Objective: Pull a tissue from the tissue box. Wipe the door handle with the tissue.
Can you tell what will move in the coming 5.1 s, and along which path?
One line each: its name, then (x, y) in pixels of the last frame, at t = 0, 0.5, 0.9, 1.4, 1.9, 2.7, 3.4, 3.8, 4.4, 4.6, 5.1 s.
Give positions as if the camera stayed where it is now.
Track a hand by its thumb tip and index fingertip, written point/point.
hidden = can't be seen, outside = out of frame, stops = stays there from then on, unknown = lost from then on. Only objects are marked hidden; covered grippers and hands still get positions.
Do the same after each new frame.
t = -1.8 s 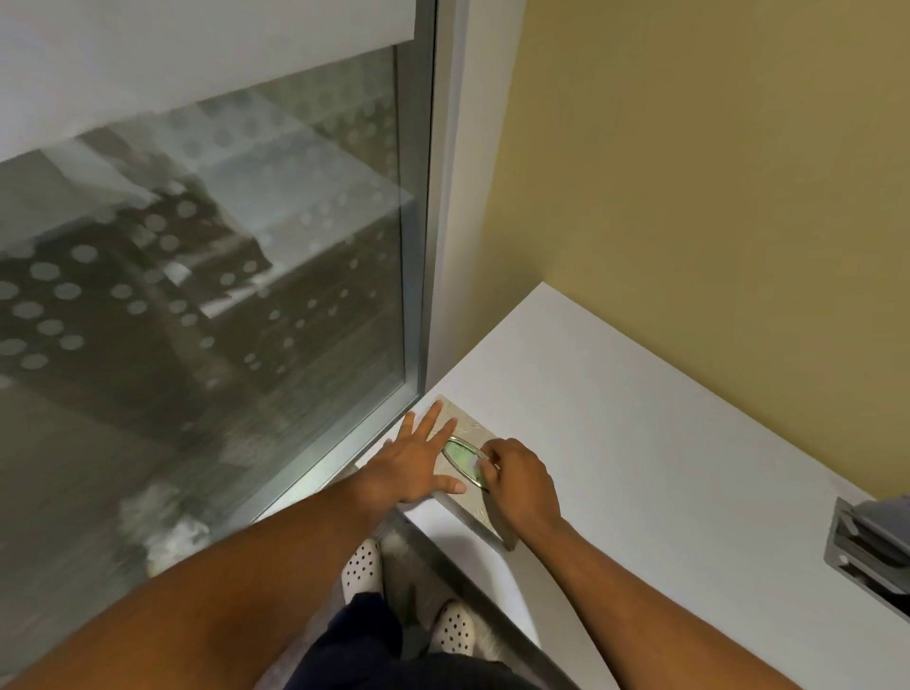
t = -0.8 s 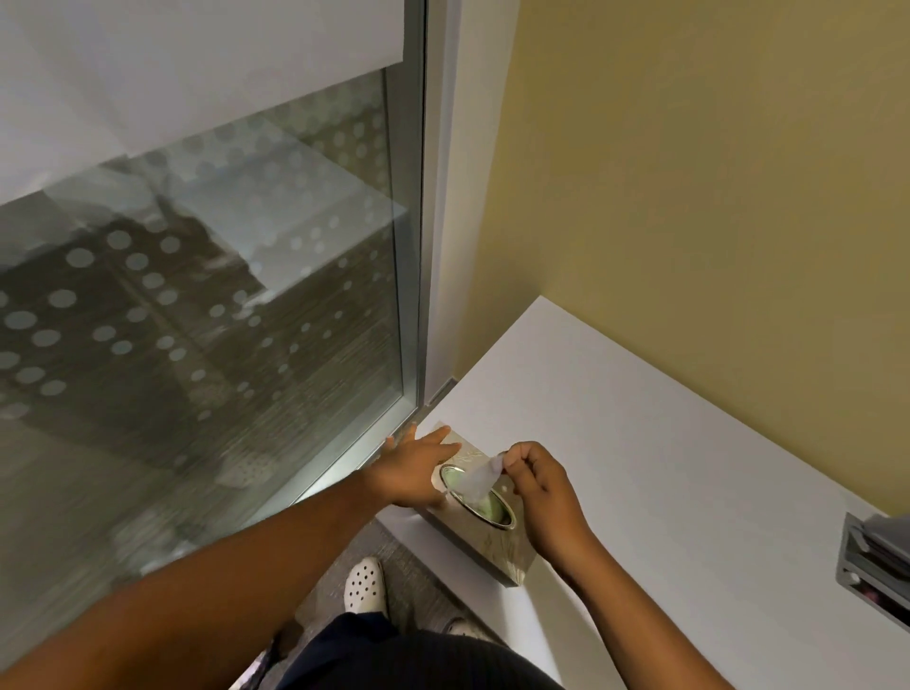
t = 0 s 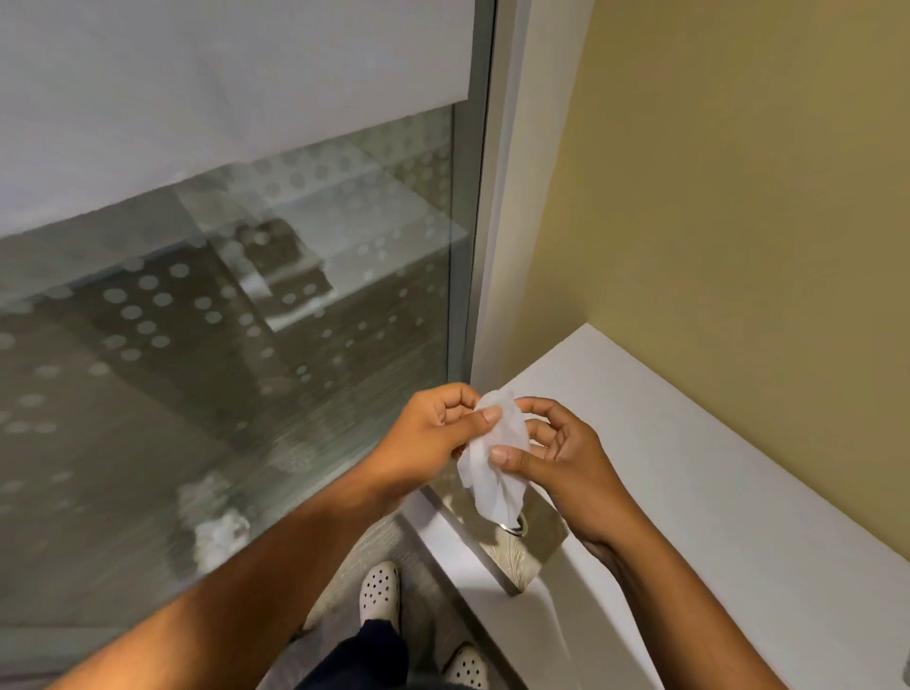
white tissue: (495, 458) (355, 488) (57, 608) outside outside outside outside outside outside outside outside
left hand: (494, 414)/(487, 426) (325, 461)/(317, 489) outside outside unknown
right hand: (492, 445)/(505, 410) (367, 440)/(365, 460) (73, 569)/(123, 601) outside outside outside outside outside outside outside outside

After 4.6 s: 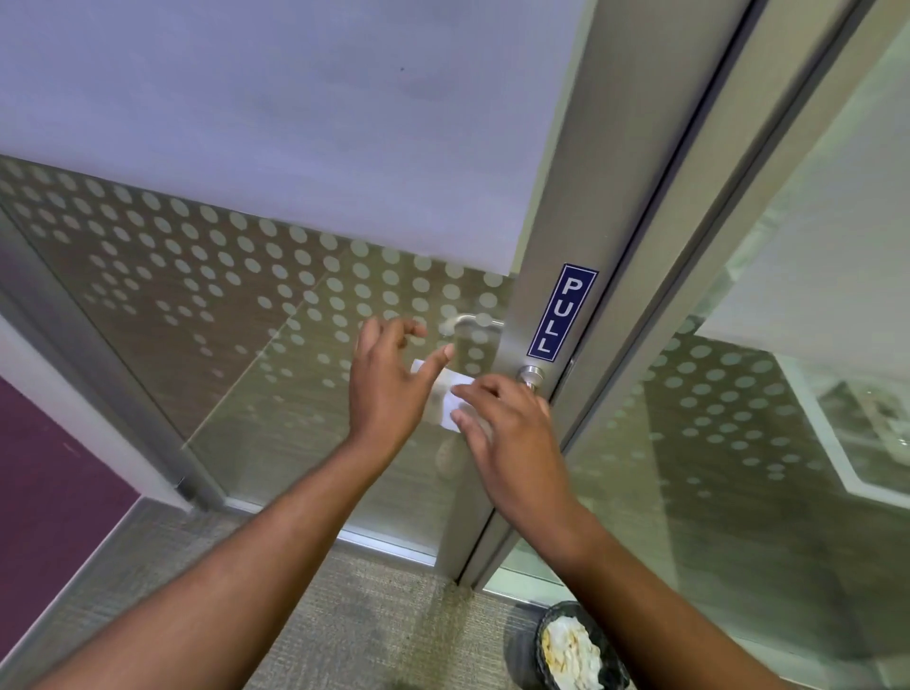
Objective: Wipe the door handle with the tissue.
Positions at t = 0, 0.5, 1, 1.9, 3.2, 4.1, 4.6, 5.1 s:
white tissue: (455, 397) (516, 410) (513, 402) (488, 392) (494, 406) (496, 434) (435, 405) (429, 411)
left hand: (447, 347)/(423, 337) (510, 279)/(514, 211) (511, 273)/(513, 198) stops
right hand: (460, 414)/(456, 396) (443, 408)/(436, 389) (433, 393)/(433, 382) (457, 408)/(452, 398) (510, 426)/(492, 395) (515, 421)/(503, 405) (449, 410)/(437, 390) (447, 413)/(438, 394)

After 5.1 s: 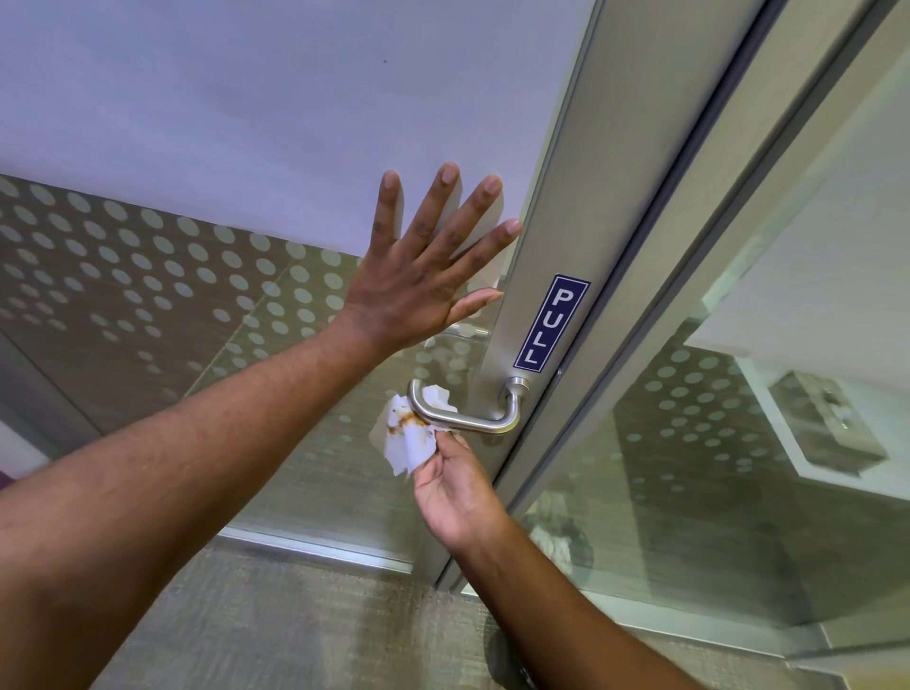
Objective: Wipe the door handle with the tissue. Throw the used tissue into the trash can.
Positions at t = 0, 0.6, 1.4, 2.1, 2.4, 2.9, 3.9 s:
white tissue: (412, 430) (501, 457) (405, 430) (513, 464) (621, 468) (774, 517) (820, 605)
left hand: (499, 289)/(503, 209) (499, 283)/(503, 204) (502, 285)/(508, 206) (520, 368)/(520, 369) (603, 459)/(611, 456) (723, 496)/(760, 493) (806, 588)/(803, 575)
right hand: (432, 431)/(421, 411) (509, 421)/(503, 417) (428, 427)/(417, 409) (530, 458)/(514, 423) (663, 466)/(646, 427) (817, 542)/(820, 513) (852, 609)/(834, 584)

